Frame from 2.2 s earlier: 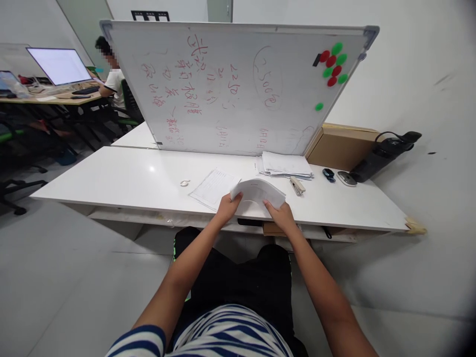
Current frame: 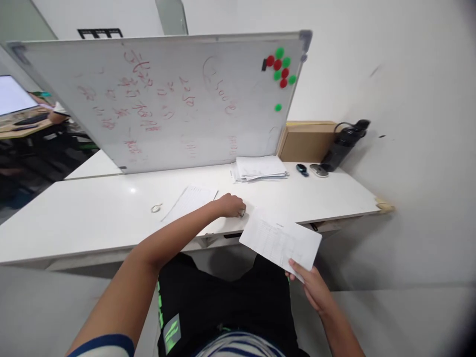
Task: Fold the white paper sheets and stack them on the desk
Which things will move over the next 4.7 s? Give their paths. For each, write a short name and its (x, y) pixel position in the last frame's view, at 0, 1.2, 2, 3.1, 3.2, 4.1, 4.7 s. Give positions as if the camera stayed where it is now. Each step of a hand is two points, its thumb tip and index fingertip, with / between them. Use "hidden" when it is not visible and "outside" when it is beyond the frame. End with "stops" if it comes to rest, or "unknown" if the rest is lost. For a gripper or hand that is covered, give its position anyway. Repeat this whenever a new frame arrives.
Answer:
first bundle of white printed sheets: (280, 241) (258, 246) (253, 249) (252, 249) (252, 249) (251, 247) (280, 239)
beige stapler: (242, 210) (234, 213) hidden hidden hidden hidden (232, 215)
left hand: (239, 218)/(243, 215) (241, 198)/(239, 195) (243, 200)/(238, 198) (244, 203)/(239, 198) (244, 203)/(239, 198) (245, 205)/(240, 199) (243, 197)/(239, 200)
right hand: (288, 262)/(287, 265) (262, 267)/(263, 271) (256, 267)/(257, 273) (255, 265)/(256, 269) (255, 265)/(255, 268) (254, 264)/(256, 269) (278, 257)/(284, 256)

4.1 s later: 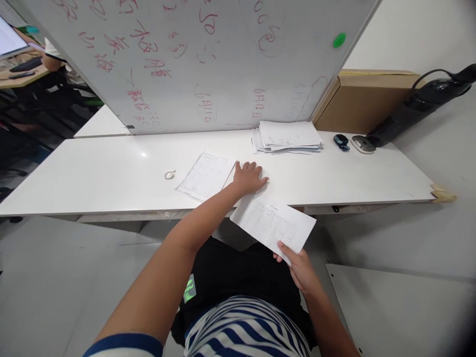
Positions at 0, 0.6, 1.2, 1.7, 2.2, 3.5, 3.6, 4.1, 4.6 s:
first bundle of white printed sheets: (273, 222) (305, 217) (291, 128) (286, 132) stops
beige stapler: hidden (257, 192) hidden hidden hidden (266, 201) stops
second bundle of white printed sheets: (205, 176) (205, 176) (205, 176) (205, 176) (205, 176) (205, 176) (207, 175) (207, 177) (253, 231)
left hand: (269, 178)/(261, 170) (268, 169)/(260, 171) (267, 176)/(260, 169) (266, 174)/(259, 170) (263, 173)/(258, 169) (216, 198)/(209, 178) (215, 197)/(212, 180) (200, 191)/(203, 190) (241, 268)/(249, 273)
right hand: (278, 241)/(278, 245) (303, 235)/(307, 234) (310, 136)/(315, 134) (305, 126)/(328, 114) (270, 175)/(274, 165) (286, 169)/(282, 167) (286, 169)/(283, 166) (289, 172)/(286, 167) (257, 256)/(250, 256)

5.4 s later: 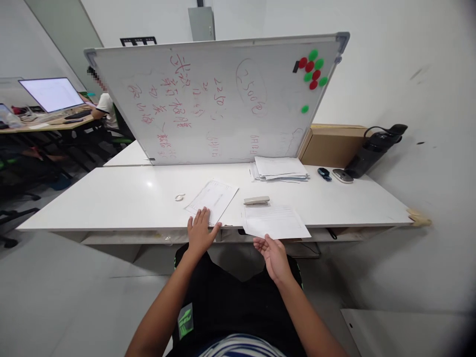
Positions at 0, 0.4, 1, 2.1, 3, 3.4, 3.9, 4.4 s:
second bundle of white printed sheets: (274, 221) (270, 216) (267, 241) (262, 244) (269, 247) (267, 246) stops
left hand: (218, 223)/(210, 209) (216, 220)/(209, 209) (214, 220)/(217, 217) (229, 253)/(226, 240) (227, 235)/(229, 226) (218, 219)/(215, 212) (218, 222)/(215, 215) (220, 224)/(216, 217)
right hand: (265, 232)/(262, 239) (260, 231)/(260, 237) (262, 263)/(257, 272) (257, 263)/(251, 258) (268, 259)/(269, 250) stops

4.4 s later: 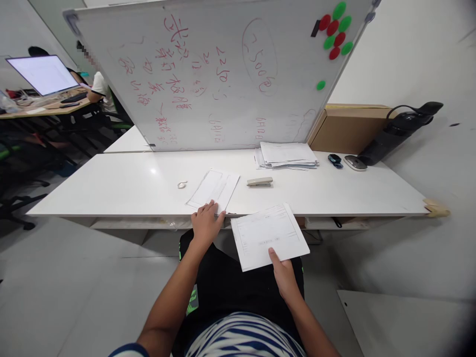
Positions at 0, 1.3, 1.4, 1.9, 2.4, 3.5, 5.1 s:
second bundle of white printed sheets: (269, 236) (267, 238) (267, 238) (269, 238) (264, 237) (265, 244) (278, 217)
left hand: (223, 212)/(220, 205) (221, 215)/(223, 207) (222, 215)/(223, 206) (224, 210)/(227, 209) (263, 278)/(270, 277) (244, 284)/(252, 283) (246, 222)/(252, 213)
right hand: (270, 248)/(271, 239) (267, 250)/(270, 240) (267, 251)/(270, 240) (268, 251)/(272, 240) (271, 248)/(267, 238) (272, 254)/(268, 242) (292, 220)/(297, 205)

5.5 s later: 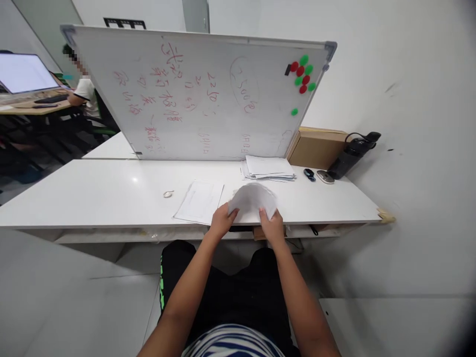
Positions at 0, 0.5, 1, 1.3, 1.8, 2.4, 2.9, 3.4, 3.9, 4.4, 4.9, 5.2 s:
beige stapler: (243, 194) (243, 194) (243, 194) (243, 194) (243, 194) (246, 197) (243, 213) (241, 213) (238, 212) stops
second bundle of white printed sheets: (253, 198) (250, 208) (256, 204) (257, 217) (276, 242) (285, 250) (277, 244) (277, 251) (278, 249) (275, 249) (273, 250) (270, 251)
left hand: (237, 212)/(237, 208) (238, 208)/(237, 206) (241, 209)/(240, 206) (240, 218)/(243, 216) (257, 233)/(257, 236) (244, 203)/(243, 201) (239, 218)/(244, 209) (262, 203)/(256, 193) (266, 205)/(261, 196) (265, 206)/(260, 201) (266, 209)/(261, 198) (268, 210)/(262, 197)
right hand: (261, 211)/(263, 204) (266, 214)/(266, 209) (262, 217)/(259, 213) (264, 230)/(262, 225) (273, 252)/(272, 244) (280, 258)/(278, 258) (272, 251)/(266, 257) (272, 259)/(265, 267) (273, 258)/(266, 269) (271, 257)/(263, 270) (267, 258)/(262, 273) (264, 257)/(260, 272)

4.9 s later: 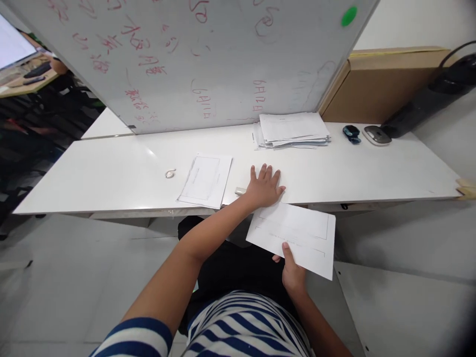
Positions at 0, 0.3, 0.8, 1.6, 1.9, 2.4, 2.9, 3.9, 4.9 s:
beige stapler: (248, 192) (245, 193) (248, 202) (249, 204) (252, 204) (253, 204) (250, 204) (245, 194) (243, 193)
second bundle of white printed sheets: (292, 236) (289, 235) (288, 237) (290, 240) (286, 245) (294, 245) (313, 231) (361, 125) (291, 128)
left hand: (286, 188)/(279, 173) (288, 190)/(281, 172) (274, 172)/(272, 165) (272, 170)/(272, 169) (275, 172)/(273, 170) (278, 174)/(275, 175) (278, 176)/(275, 178) (278, 184)/(271, 174) (276, 178)/(269, 174)
right hand: (285, 244)/(278, 259) (282, 243)/(276, 256) (281, 244)/(277, 251) (284, 250)/(278, 259) (276, 253)/(268, 269) (286, 256)/(278, 267) (316, 248)/(311, 256) (354, 127)/(333, 145) (300, 133)/(322, 128)

